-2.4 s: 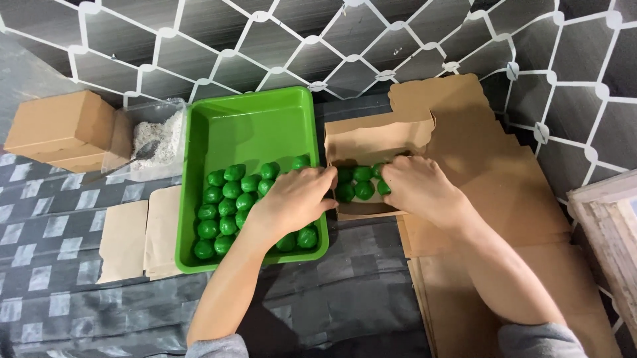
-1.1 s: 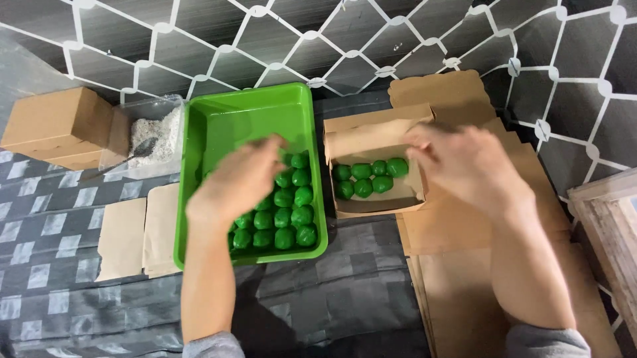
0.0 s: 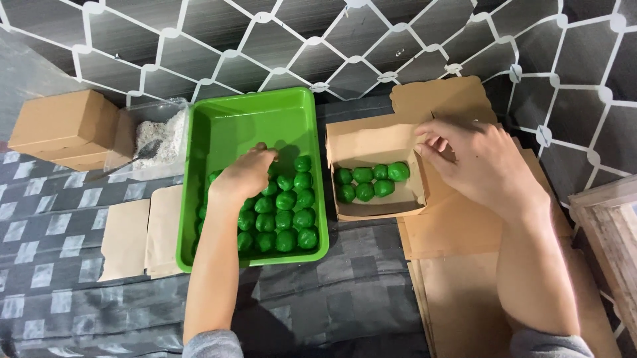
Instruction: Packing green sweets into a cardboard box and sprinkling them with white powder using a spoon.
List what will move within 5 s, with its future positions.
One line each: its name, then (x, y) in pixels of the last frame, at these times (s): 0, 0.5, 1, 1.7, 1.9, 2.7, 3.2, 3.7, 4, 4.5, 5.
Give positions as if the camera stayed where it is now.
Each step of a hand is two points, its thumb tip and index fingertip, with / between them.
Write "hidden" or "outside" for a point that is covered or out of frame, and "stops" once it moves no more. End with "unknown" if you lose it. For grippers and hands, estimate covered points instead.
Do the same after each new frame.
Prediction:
round green sweet: (272, 170) (298, 174) (360, 191) hidden hidden hidden hidden hidden hidden (401, 192) (401, 192)
left hand: (249, 178)/(276, 163) (304, 190)/(307, 161) (363, 200)/(363, 167) (351, 204)/(353, 185) (351, 204)/(351, 184) (347, 204)/(348, 188) (338, 201)/(341, 186) (338, 203)/(341, 187) (336, 201)/(341, 187) (338, 204)/(341, 187) (351, 229)/(357, 224)
right hand: (423, 148)/(415, 138) (380, 181)/(371, 156) (365, 203)/(346, 184) (413, 196)/(411, 190) (410, 190)/(411, 190) (420, 188)/(409, 188) (407, 202)/(407, 207) (407, 198)/(406, 203) (406, 203)/(406, 208) (436, 123)/(443, 105) (396, 153)/(410, 147)

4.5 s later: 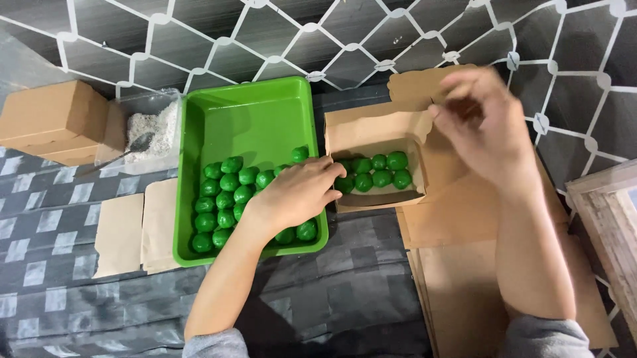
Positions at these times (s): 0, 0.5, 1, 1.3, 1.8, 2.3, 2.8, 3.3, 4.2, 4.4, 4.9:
open cardboard box: (376, 160) (378, 160) (375, 163) (372, 163) (374, 161) (371, 161) (366, 151) stops
left hand: (338, 195)/(340, 178) (350, 220)/(356, 215) (344, 214)/(366, 202) (342, 216)/(365, 209) (344, 219)/(371, 210) (339, 221)/(368, 215) (337, 221)/(344, 217) (318, 211)/(315, 208) (412, 201)/(391, 193) (412, 199)/(389, 195) (406, 198)/(387, 180)
right hand: (437, 111)/(444, 91) (395, 142)/(408, 137) (393, 128)/(406, 152) (384, 123)/(386, 130) (400, 126)/(408, 143) (388, 132)/(416, 134) (393, 118)/(390, 131) (395, 124)/(397, 145) (385, 133)/(386, 135) (384, 131)/(389, 145) (380, 127)/(388, 146)

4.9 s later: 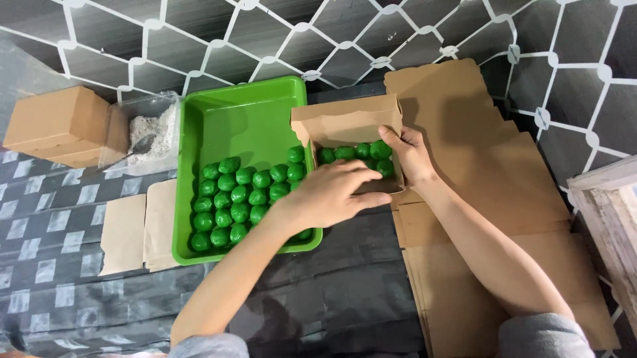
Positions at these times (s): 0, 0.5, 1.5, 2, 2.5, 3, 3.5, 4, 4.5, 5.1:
metal spoon: (132, 150) (132, 150) (139, 146) (140, 149) (139, 151) (152, 148) (131, 150) (130, 163) stops
left hand: (392, 195)/(378, 178) (138, 119)/(135, 115) (134, 144)/(123, 147) (128, 150)/(129, 153) (131, 160)/(118, 156) (142, 156)/(151, 151) (112, 168)/(124, 158) (113, 180)/(121, 174) stops
right hand: (370, 124)/(378, 143) (381, 129)/(375, 133) (382, 126)/(374, 122) (364, 120)/(380, 140) (379, 125)/(375, 126) (358, 117)/(384, 141) (381, 126)/(374, 119) (381, 126)/(374, 122) (374, 122)/(377, 124) (354, 114)/(380, 135)

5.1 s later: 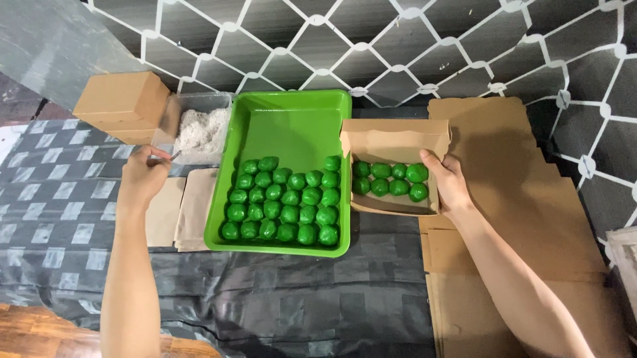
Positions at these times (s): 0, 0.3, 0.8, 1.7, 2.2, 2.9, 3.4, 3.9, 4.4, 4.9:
metal spoon: (183, 149) (181, 149) (182, 148) (178, 149) (179, 149) (180, 148) (187, 147) (244, 143) (304, 163) (353, 180)
left hand: (165, 164)/(172, 161) (166, 163)/(171, 159) (168, 163)/(173, 161) (168, 157)/(166, 161) (170, 162)/(168, 166) (169, 163)/(172, 169) (174, 164)/(176, 170) (230, 159)/(229, 171) (278, 173)/(272, 194) (328, 185)/(319, 206)

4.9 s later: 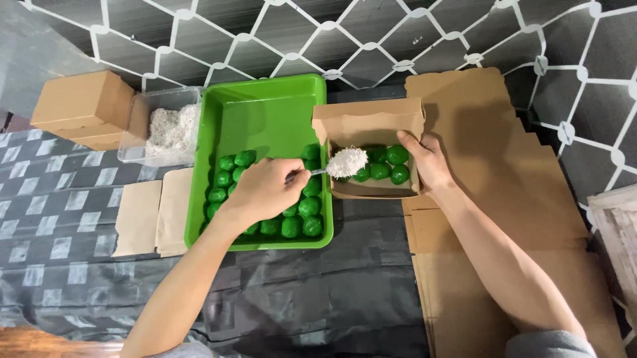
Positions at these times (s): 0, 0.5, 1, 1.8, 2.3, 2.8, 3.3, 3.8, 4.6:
metal spoon: (331, 168) (351, 178) (357, 183) (364, 187) (368, 186) (374, 186) (375, 189) (375, 188) (361, 188)
left hand: (306, 175)/(299, 198) (328, 183)/(319, 193) (332, 187)/(326, 192) (338, 190)/(335, 191) (343, 191)/(339, 192) (348, 188)/(345, 191) (351, 192)/(346, 196) (350, 190)/(348, 194) (329, 190)/(333, 192)
right hand: (388, 126)/(398, 143) (393, 130)/(405, 139) (388, 123)/(402, 131) (389, 126)/(401, 133) (391, 130)/(398, 144) (393, 131)/(402, 148) (398, 130)/(405, 149) (399, 134)/(404, 145) (403, 134)/(409, 152)

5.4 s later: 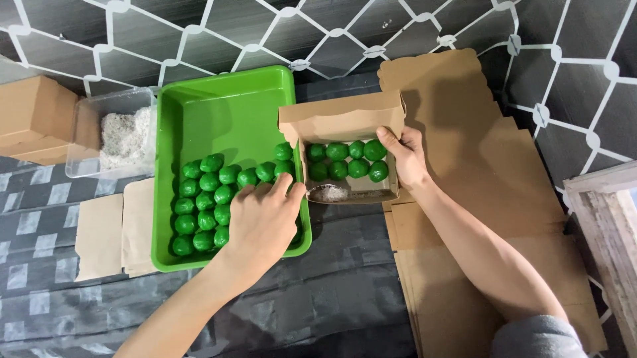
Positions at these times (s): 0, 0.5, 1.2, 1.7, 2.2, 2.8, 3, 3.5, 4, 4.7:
metal spoon: (321, 193) (335, 192) (351, 191) (349, 190) (349, 188) (347, 188) (347, 188) (347, 189) (345, 190) hidden
left hand: (275, 203)/(293, 201) (292, 204)/(304, 202) (307, 206)/(320, 205) (306, 204)/(318, 201) (303, 204)/(317, 199) (303, 202)/(322, 196) (305, 201)/(322, 195) stops
right hand: (375, 127)/(384, 144) (371, 124)/(380, 140) (376, 129)/(384, 145) (370, 121)/(382, 143) (424, 135)/(427, 128) (402, 187)/(398, 190) (398, 189)/(395, 186) (398, 188)/(393, 186) (371, 182)/(365, 184) (347, 184)/(344, 187)

